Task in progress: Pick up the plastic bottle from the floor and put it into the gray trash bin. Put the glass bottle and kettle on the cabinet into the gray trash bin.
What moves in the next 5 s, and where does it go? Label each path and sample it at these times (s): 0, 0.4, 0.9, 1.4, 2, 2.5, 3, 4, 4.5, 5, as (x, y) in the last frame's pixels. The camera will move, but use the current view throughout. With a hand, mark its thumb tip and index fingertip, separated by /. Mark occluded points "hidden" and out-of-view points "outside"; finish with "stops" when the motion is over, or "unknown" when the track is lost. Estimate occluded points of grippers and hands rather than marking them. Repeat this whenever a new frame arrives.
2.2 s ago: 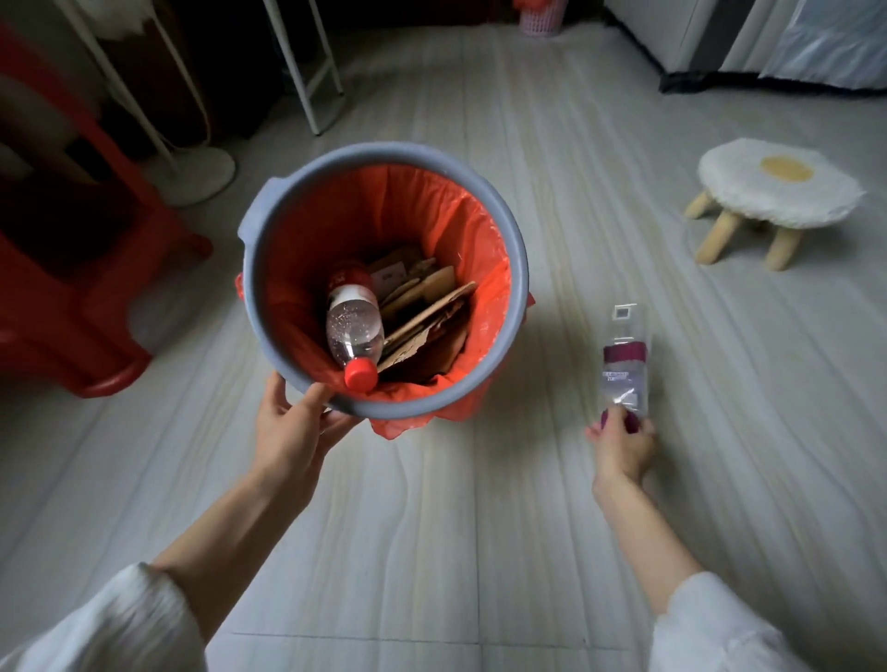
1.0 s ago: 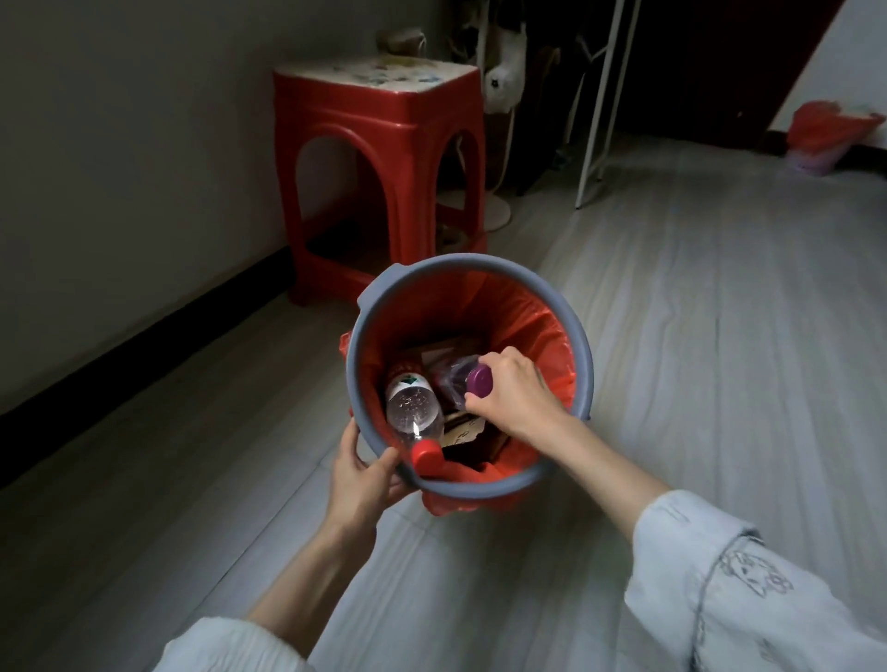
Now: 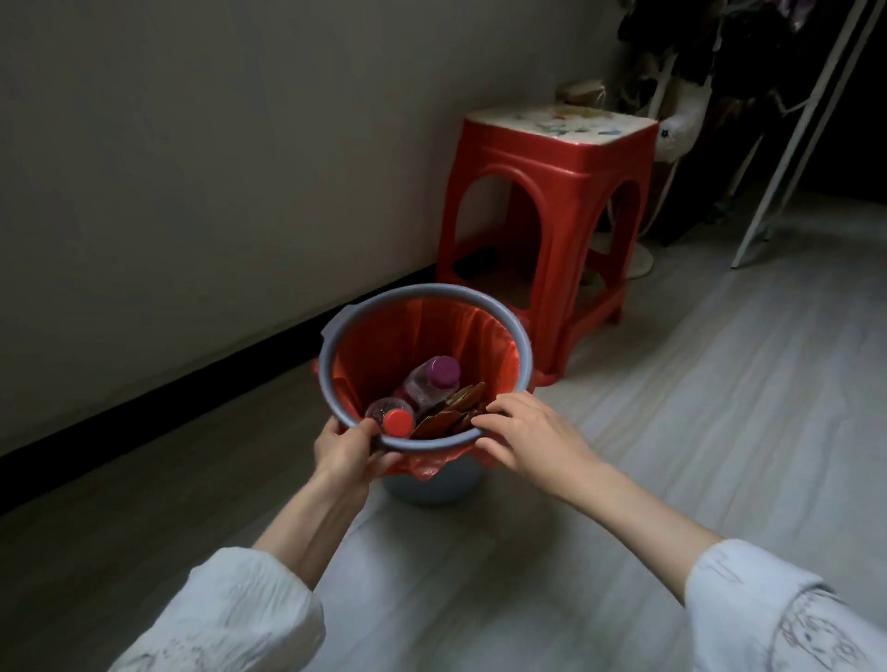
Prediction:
gray trash bin with red liner: (427, 385) (275, 379) (203, 348) stops
left hand: (377, 430)/(372, 412) (223, 418)/(208, 407) (153, 409)/(146, 409) unknown
right hand: (480, 447)/(480, 427) (329, 410)/(336, 401) (253, 376)/(248, 341) outside unknown

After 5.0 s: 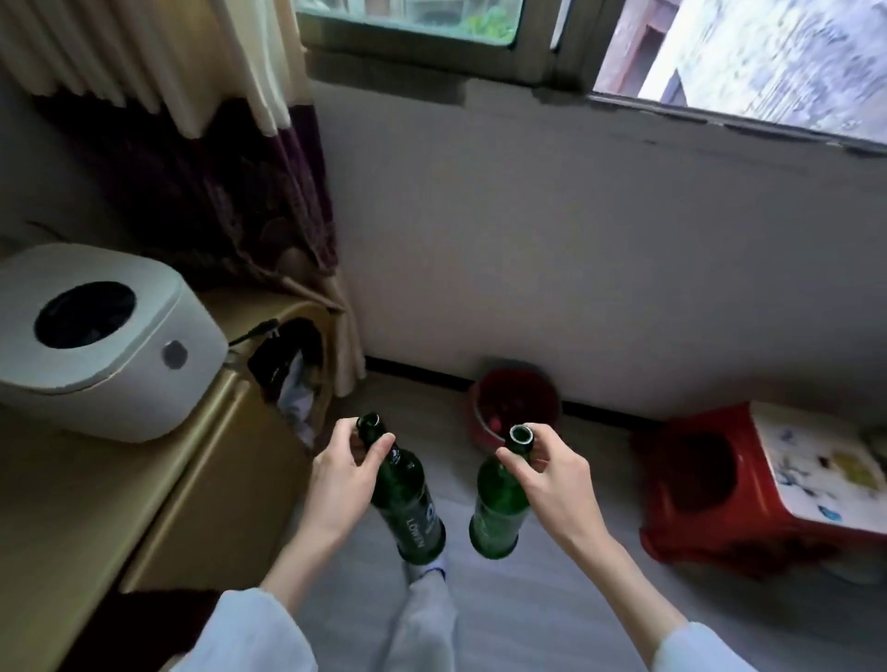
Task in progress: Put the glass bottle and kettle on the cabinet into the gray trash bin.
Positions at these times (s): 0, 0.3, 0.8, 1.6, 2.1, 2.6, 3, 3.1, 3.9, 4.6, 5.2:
dark green glass bottle with white lettering: (403, 496) (465, 402) (495, 377) (506, 390) (520, 396) (525, 389) stops
green glass bottle: (502, 497) (533, 406) (567, 384) (539, 411) stops
large plastic bottle with blue cap and label: outside outside outside outside outside outside outside outside outside outside (361, 425)
left hand: (389, 433)/(373, 427) (457, 371)/(438, 376) (479, 375)/(474, 380) (503, 399)/(494, 401) (523, 423)/(513, 410) (519, 418)/(508, 409) (446, 358)/(438, 351) (403, 341)/(399, 335) outside outside (337, 395)/(326, 368)
right hand: (497, 452)/(507, 440) (544, 381)/(555, 379) (583, 376)/(592, 388) (547, 421)/(548, 432) (551, 418)/(556, 427) (551, 410)/(555, 412) (512, 334)/(507, 334) (488, 315)/(482, 317) outside outside (356, 359)/(356, 336)

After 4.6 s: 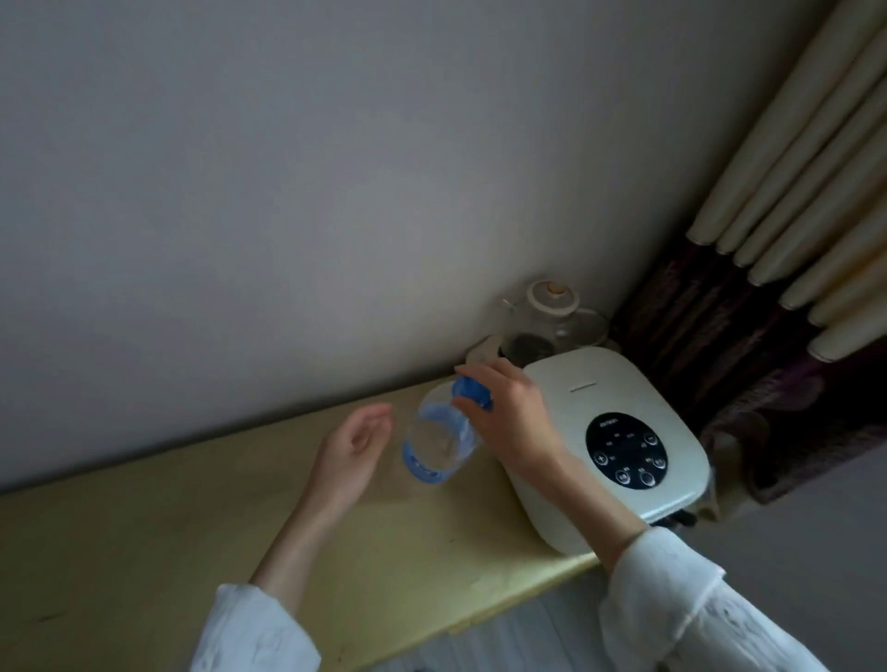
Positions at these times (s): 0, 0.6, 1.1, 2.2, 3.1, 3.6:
large plastic bottle with blue cap and label: (442, 435) outside outside outside outside outside
left hand: (387, 425)/(395, 410) outside outside outside outside outside
right hand: (456, 395)/(457, 364) outside outside outside outside outside

